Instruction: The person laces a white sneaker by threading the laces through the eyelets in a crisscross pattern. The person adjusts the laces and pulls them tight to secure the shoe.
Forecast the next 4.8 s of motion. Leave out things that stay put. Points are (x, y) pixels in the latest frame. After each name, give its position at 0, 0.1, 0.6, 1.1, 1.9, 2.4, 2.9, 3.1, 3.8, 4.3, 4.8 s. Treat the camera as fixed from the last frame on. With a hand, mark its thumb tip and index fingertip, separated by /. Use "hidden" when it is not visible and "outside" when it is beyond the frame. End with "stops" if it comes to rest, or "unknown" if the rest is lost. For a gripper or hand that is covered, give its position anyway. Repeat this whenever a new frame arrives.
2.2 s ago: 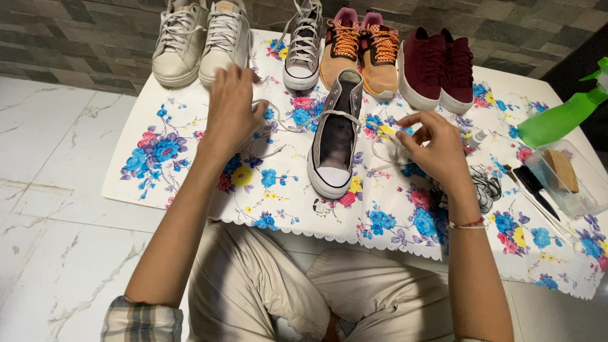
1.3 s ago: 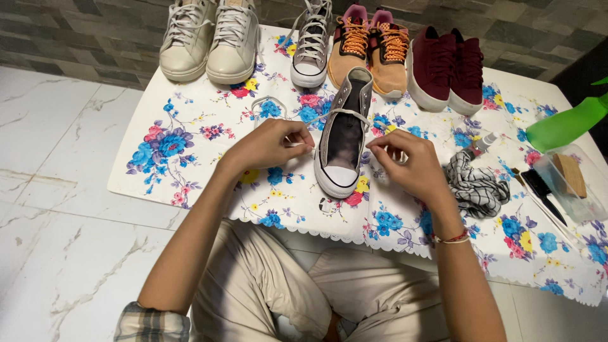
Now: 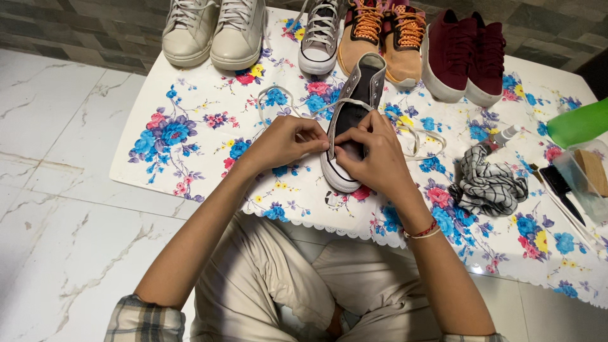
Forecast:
white shoelace: (353, 102) (352, 101) (351, 103) (356, 103) (358, 107) (357, 108) (358, 108) (358, 109) (345, 106) (344, 111) (343, 111)
left hand: (329, 147)/(327, 144) (328, 148)/(327, 145) (339, 142)/(342, 137) (359, 149)/(358, 146) (360, 148)/(360, 143) (362, 153)/(355, 152) (364, 151)/(359, 150) (367, 149)/(363, 146) (433, 120)/(441, 117) (422, 144)/(444, 123) (412, 159)/(415, 146)
right hand: (335, 149)/(334, 141) (334, 148)/(335, 142) (359, 142)/(358, 140) (374, 138)/(372, 138) (378, 146)/(381, 146) (377, 147)/(380, 148) (379, 152)/(374, 145) (374, 160)/(373, 144) (375, 165)/(380, 161) (401, 177)/(397, 176) (443, 202)/(435, 195)

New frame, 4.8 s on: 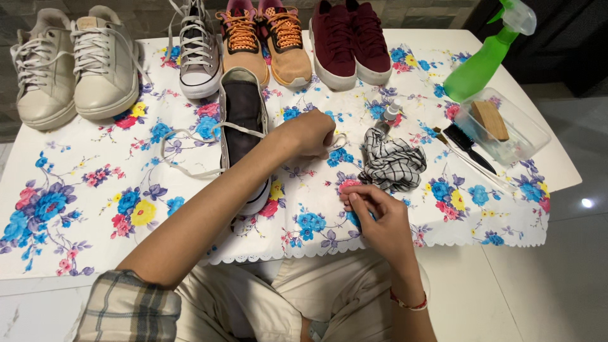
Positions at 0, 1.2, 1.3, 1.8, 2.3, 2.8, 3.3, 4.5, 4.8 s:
grey high-top sneaker with white toe cap: (244, 133) (244, 133) (244, 133) (244, 133) (245, 145) stops
white shoelace: (241, 128) (186, 170) (195, 172) (226, 172) (245, 167) (264, 161) (251, 165) (261, 163) (262, 162)
left hand: (325, 156)/(324, 143) (97, 80)/(97, 82) (110, 116)/(112, 113) (186, 133)/(185, 128) (232, 143)/(222, 139) (226, 144)/(220, 142) (228, 131)/(224, 140) (220, 130)/(222, 112) (221, 130)/(224, 111)
right hand: (349, 197)/(340, 191) (297, 157)/(290, 156) (292, 142)/(285, 142) (280, 157)/(272, 160) (287, 167)/(285, 166) (338, 121)/(341, 124) (291, 140)/(284, 132) (314, 128)/(312, 124) (318, 119)/(315, 117)

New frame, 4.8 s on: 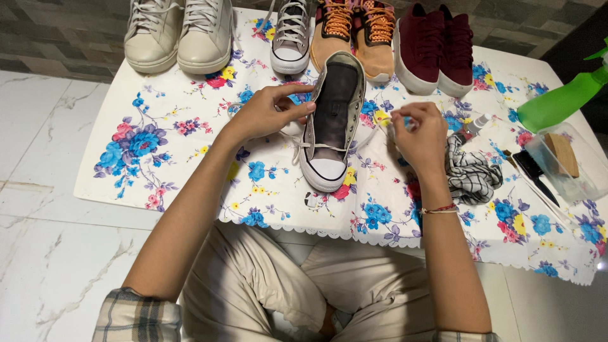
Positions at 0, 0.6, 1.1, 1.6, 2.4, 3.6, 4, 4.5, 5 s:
left hand: (315, 106)/(316, 90) (314, 106)/(316, 90) (315, 106)/(316, 90) (314, 107)/(316, 89) (320, 133)/(304, 134) (311, 131)/(300, 139) (284, 122)/(269, 113) (256, 61)/(258, 62) (256, 70)/(271, 66)
right hand: (396, 117)/(393, 114) (356, 152)/(353, 148) (380, 119)/(381, 117) (397, 110)/(397, 106) (360, 152)/(359, 149) (401, 119)/(396, 121) (393, 122)/(391, 115) (396, 116)/(390, 112) (408, 103)/(406, 93)

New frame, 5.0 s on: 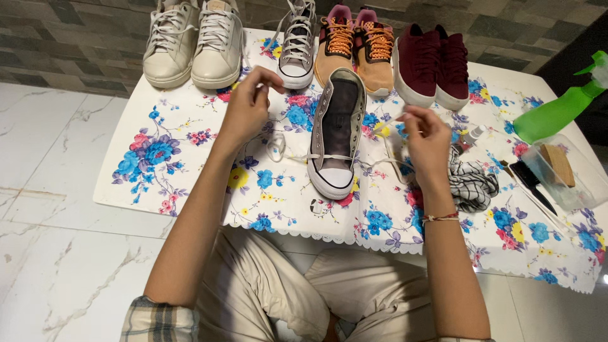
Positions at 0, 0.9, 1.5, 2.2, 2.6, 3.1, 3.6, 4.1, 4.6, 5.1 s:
white shoelace: (333, 157) (333, 157) (333, 157) (306, 155) (329, 155) (312, 155) (332, 157) stops
left hand: (265, 85)/(280, 82) (286, 151)/(284, 143) (288, 140)/(289, 137) (306, 116)/(310, 113) (277, 79)/(284, 96) (296, 99)/(307, 134) (246, 64)/(258, 67) (278, 83)/(293, 92) (273, 91)/(288, 112) (266, 95)/(279, 106)
right hand: (407, 116)/(405, 107) (370, 145)/(359, 152) (374, 139)/(361, 150) (309, 140)/(311, 128) (350, 115)/(349, 111) (327, 139)/(301, 117) (383, 107)/(375, 103) (376, 141)/(375, 135) (419, 102)/(416, 99) (414, 103)/(417, 102)

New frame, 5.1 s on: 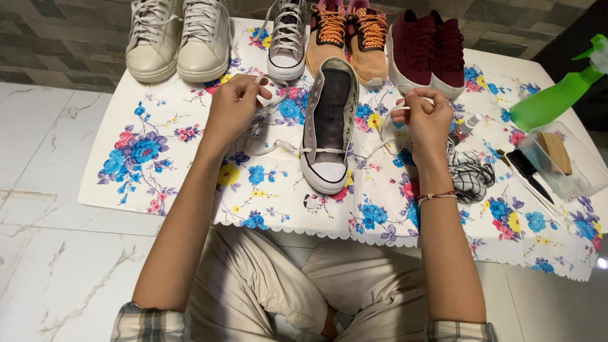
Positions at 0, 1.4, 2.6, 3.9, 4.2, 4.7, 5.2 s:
white shoelace: (326, 150) (327, 151) (325, 150) (312, 150) (312, 150) (311, 149) (325, 145)
left hand: (256, 88)/(269, 99) (292, 107)/(285, 110) (309, 135)/(303, 143) (302, 133)/(302, 146) (304, 135)/(302, 146) (301, 135)/(304, 142) (288, 131)/(289, 134)
right hand: (409, 93)/(412, 92) (386, 121)/(385, 121) (351, 119)/(351, 108) (318, 139)/(321, 139) (318, 141)/(320, 140) (317, 135)/(317, 136) (355, 101)/(357, 108)

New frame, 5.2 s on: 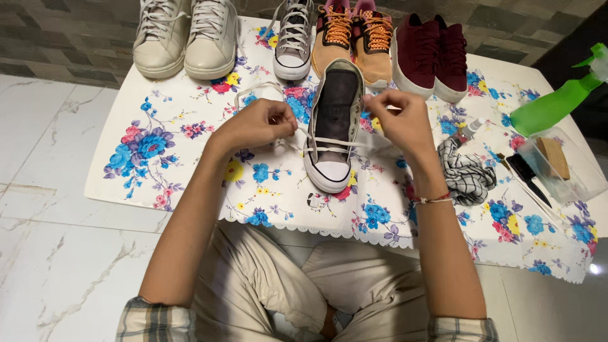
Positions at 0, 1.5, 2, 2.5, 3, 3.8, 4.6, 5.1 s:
left hand: (294, 129)/(294, 133) (296, 135)/(297, 134) (263, 107)/(260, 106) (304, 129)/(306, 123) (299, 132)/(301, 131) (231, 88)/(225, 84) (299, 135)/(298, 135) (285, 109)/(286, 106)
right hand: (361, 102)/(362, 108) (360, 119)/(357, 125) (358, 117)/(356, 121) (367, 111)/(360, 119) (361, 118)/(360, 118) stops

